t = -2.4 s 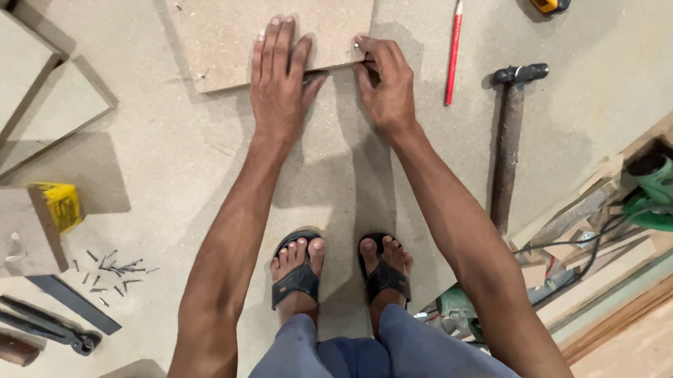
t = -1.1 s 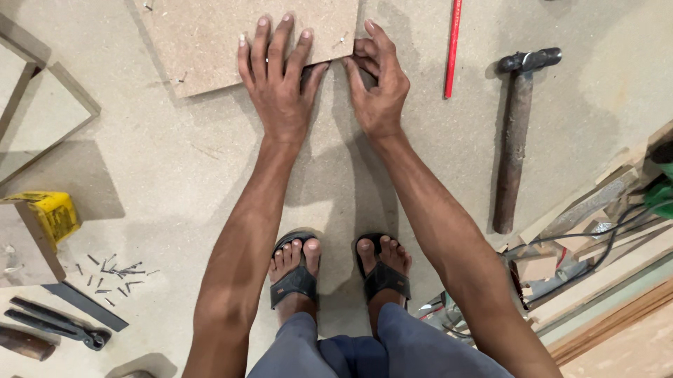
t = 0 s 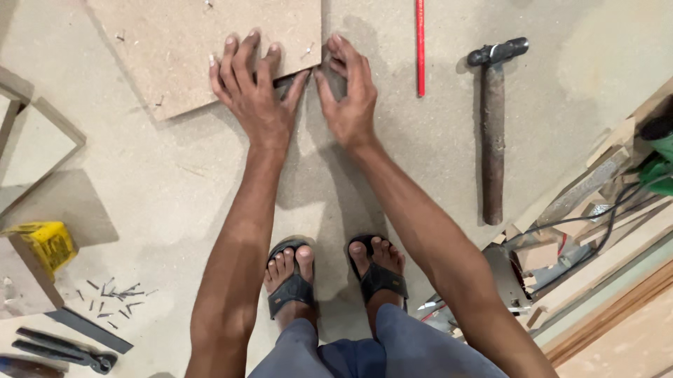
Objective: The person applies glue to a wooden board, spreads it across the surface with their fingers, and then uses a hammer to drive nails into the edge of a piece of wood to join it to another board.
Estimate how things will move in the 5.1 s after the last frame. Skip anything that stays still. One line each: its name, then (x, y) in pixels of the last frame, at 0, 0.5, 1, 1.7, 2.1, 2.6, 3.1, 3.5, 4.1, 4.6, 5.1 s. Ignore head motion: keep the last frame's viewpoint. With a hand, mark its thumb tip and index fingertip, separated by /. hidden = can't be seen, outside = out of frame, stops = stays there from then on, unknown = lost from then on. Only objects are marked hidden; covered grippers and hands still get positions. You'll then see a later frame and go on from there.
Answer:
ball-peen hammer with wooden handle: (493, 126) (493, 126) (493, 126) (439, 101) (366, 96) (419, 92) (403, 80) (476, 97) (388, 79) (478, 116) (488, 107)
double-layer wooden board with nails: (208, 37) (211, 40) (215, 35) (207, 1) (208, 0) (211, 1) outside (210, 1) outside (211, 13) (213, 16)
right hand: (319, 75)/(338, 36) (315, 90)/(339, 50) (342, 92)/(353, 57) (428, 135)/(444, 102) (373, 133)/(384, 99) (402, 153)/(418, 121) (383, 131)/(404, 115) (398, 150)/(396, 144) (377, 125)/(394, 112) (404, 167)/(417, 154) (407, 154)/(419, 146)

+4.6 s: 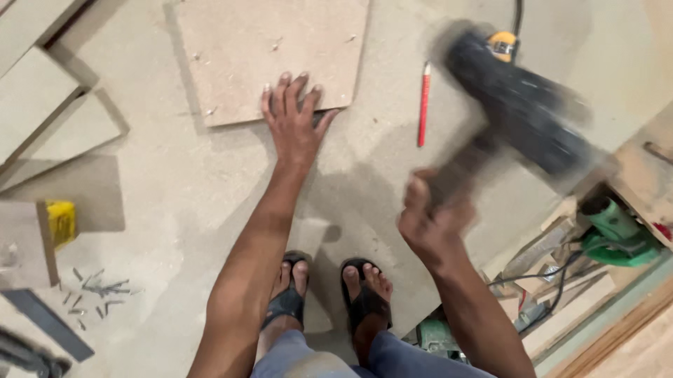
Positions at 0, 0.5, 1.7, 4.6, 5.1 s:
left hand: (333, 109)/(316, 85) (337, 107)/(320, 84) (348, 104)/(330, 74) unknown
right hand: (419, 184)/(429, 175) (420, 175)/(430, 170) (460, 170)/(484, 159) (353, 105)/(367, 64) (349, 104)/(374, 61)

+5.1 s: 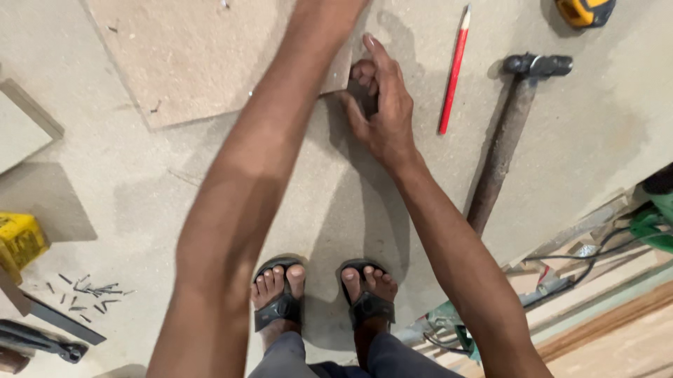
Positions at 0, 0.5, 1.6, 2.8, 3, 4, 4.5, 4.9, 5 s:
ball-peen hammer with wooden handle: (503, 145) (503, 145) (503, 145) (538, 200) (501, 199) (536, 203) (519, 182) (505, 176) (505, 176)
double-layer wooden board with nails: (224, 26) (214, 19) (262, 207) (198, 172) (201, 170) (204, 170) (178, 89) hidden hidden
right hand: (338, 92)/(368, 36) (315, 100)/(361, 42) (331, 202)/(362, 162) (511, 277)/(599, 234) (498, 282)/(538, 223) (518, 284)/(602, 289) (502, 206)/(543, 166) (480, 175)/(506, 156) (439, 172)/(455, 151)

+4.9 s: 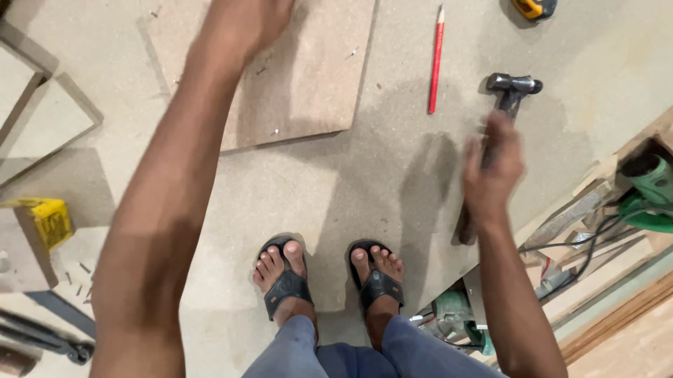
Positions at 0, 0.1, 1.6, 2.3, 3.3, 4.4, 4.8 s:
double-layer wooden board with nails: hidden hidden (265, 79) (256, 44) (259, 35) (289, 50) (307, 42)
right hand: (471, 139)/(490, 116) (434, 139)/(446, 114) (330, 115)/(336, 89) (335, 142)/(370, 105) (364, 5)/outside (480, 152)/(518, 141) (478, 161)/(488, 154)

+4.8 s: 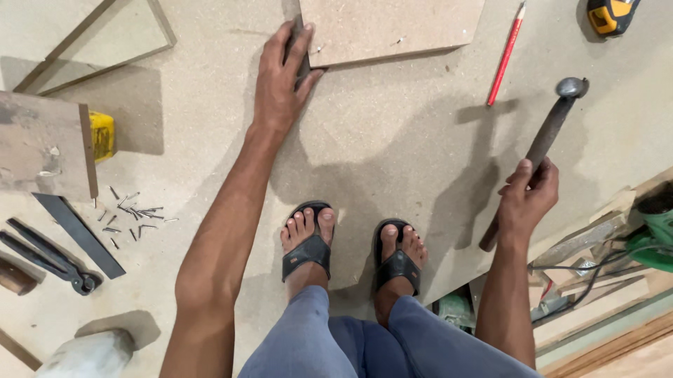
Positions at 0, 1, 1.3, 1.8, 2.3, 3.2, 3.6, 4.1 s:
ball-peen hammer with wooden handle: (537, 155) (445, 152) (445, 152) (445, 152) (445, 152) (445, 152) (458, 194) (614, 128)
double-layer wooden board with nails: (391, 13) outside outside outside outside outside outside outside
left hand: (320, 77)/(310, 31) (311, 73)/(315, 40) (303, 73)/(306, 42) (307, 74)/(310, 41) (308, 71)/(312, 38) (233, 12)/(193, 14) outside (319, 29)/outside
right hand: (522, 162)/(532, 158) (462, 63)/(513, 30) (460, 67)/(513, 30) unknown

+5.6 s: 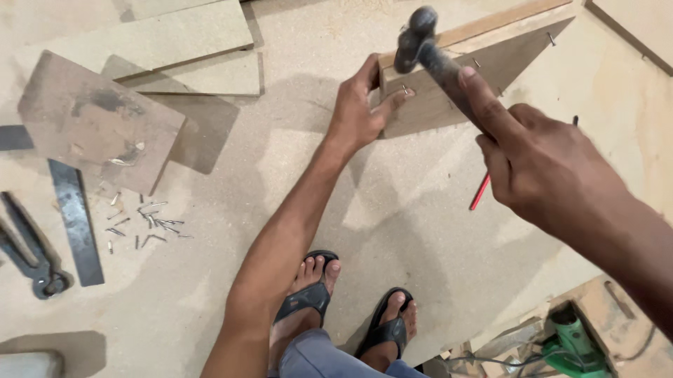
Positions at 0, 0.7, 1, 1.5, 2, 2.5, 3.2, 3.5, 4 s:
ball-peen hammer with wooden handle: (478, 105) (605, 101) (496, 108) (445, 277) (422, 273) (422, 273) (423, 268) (440, 196) (406, 177)
double-layer wooden board with nails: (468, 68) (454, 84) (475, 79) (404, 93) (400, 100) (412, 98) (420, 95) stops
left hand: (412, 98)/(400, 71) (414, 100)/(402, 77) (420, 106)/(406, 76) (352, 110)/(333, 106) (337, 144)/(321, 113) (346, 144)/(335, 123) (346, 146)/(350, 103) stops
right hand: (491, 134)/(480, 63) (571, 154)/(617, 53) (495, 152)/(483, 70) (434, 264)/(439, 245) (426, 196)/(436, 178) (428, 170)/(434, 160) (412, 269)/(423, 249) (425, 219)/(426, 204) (400, 199)/(411, 189)

